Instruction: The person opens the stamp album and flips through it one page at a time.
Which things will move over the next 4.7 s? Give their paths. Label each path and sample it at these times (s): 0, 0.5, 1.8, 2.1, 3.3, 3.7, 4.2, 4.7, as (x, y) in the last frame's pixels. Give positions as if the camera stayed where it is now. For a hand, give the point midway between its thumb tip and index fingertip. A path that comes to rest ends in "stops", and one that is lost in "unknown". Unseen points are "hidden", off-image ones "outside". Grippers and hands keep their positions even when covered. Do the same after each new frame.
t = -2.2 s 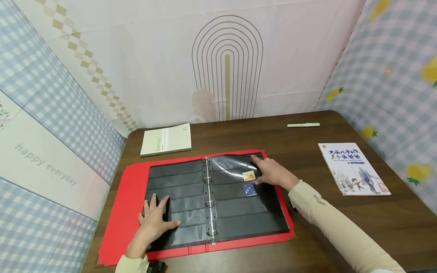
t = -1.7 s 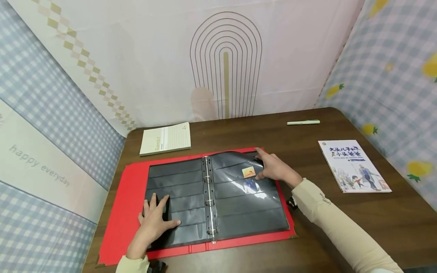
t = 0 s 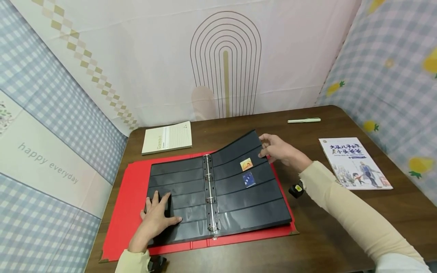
black stamp album page: (247, 185) (244, 183) (227, 179) (222, 178) (208, 180) (202, 182) (197, 181) (192, 177)
left hand: (176, 205) (175, 202) (174, 175) (179, 164) (204, 147) (200, 157) (193, 155) (188, 151)
right hand: (260, 146) (251, 141) (224, 130) (218, 130) (199, 128) (195, 130) (206, 127) (235, 144)

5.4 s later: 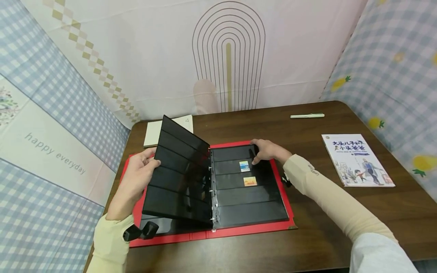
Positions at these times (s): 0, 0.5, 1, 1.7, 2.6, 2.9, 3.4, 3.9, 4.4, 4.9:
black stamp album page: (180, 177) (173, 181) (171, 185) (173, 189) (175, 192) stops
left hand: (164, 154) (154, 161) (150, 168) (146, 181) (153, 187) (158, 192) (163, 196) (180, 195) (196, 201) (198, 202)
right hand: (253, 151) (254, 154) (254, 155) stops

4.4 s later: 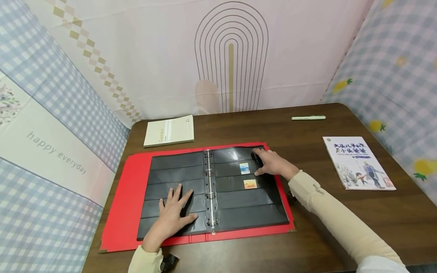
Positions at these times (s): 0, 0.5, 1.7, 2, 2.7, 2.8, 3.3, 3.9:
black stamp album page: (248, 187) (249, 186) (249, 185) (250, 185) (249, 184) (249, 184) (248, 182) (246, 178)
right hand: (255, 162) (254, 160) (263, 151) (265, 148) (269, 155) (268, 154) (266, 148) (258, 138)

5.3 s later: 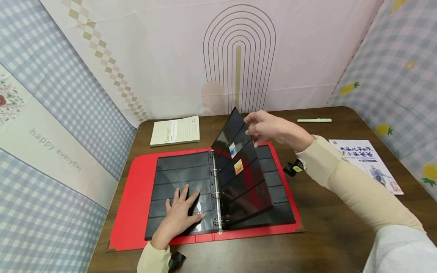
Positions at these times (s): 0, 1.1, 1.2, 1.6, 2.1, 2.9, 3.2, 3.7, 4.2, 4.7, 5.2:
black stamp album page: (240, 171) (229, 169) (228, 169) (223, 168) (217, 169) (208, 171) (205, 172) (197, 174) (188, 178) (181, 182) (178, 186)
right hand: (246, 128) (226, 121) (226, 120) (219, 122) (213, 122) (201, 124) (199, 125) (215, 123) (232, 125) (244, 126) (250, 133)

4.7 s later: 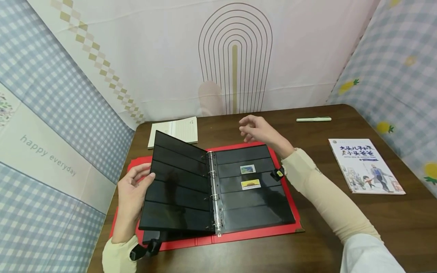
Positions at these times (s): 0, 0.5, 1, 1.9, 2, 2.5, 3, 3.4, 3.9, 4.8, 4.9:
black stamp album page: (178, 186) (175, 190) (175, 194) (180, 196) stops
left hand: (155, 169) (147, 177) (145, 185) (154, 194) (155, 195) (160, 196) (185, 205) stops
right hand: (242, 127) (248, 134) (250, 146) (259, 159) (259, 161) (259, 161) (259, 163) (260, 162) (263, 151) (270, 151) (270, 149)

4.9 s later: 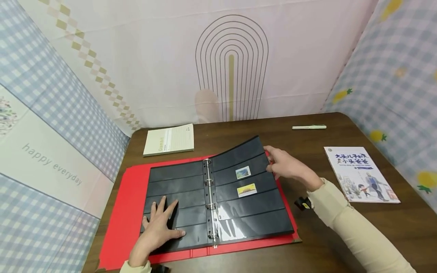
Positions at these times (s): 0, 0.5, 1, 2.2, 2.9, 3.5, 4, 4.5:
black stamp album page: (249, 192) (246, 188) (238, 185) (222, 183) (213, 187) (199, 190) (185, 191) (176, 192)
left hand: (182, 216) (183, 217) (183, 216) (177, 206) (184, 166) (197, 152) (179, 161) (164, 167)
right hand: (266, 157) (262, 148) (248, 140) (220, 133) (205, 138) (196, 145) (206, 154) (224, 160)

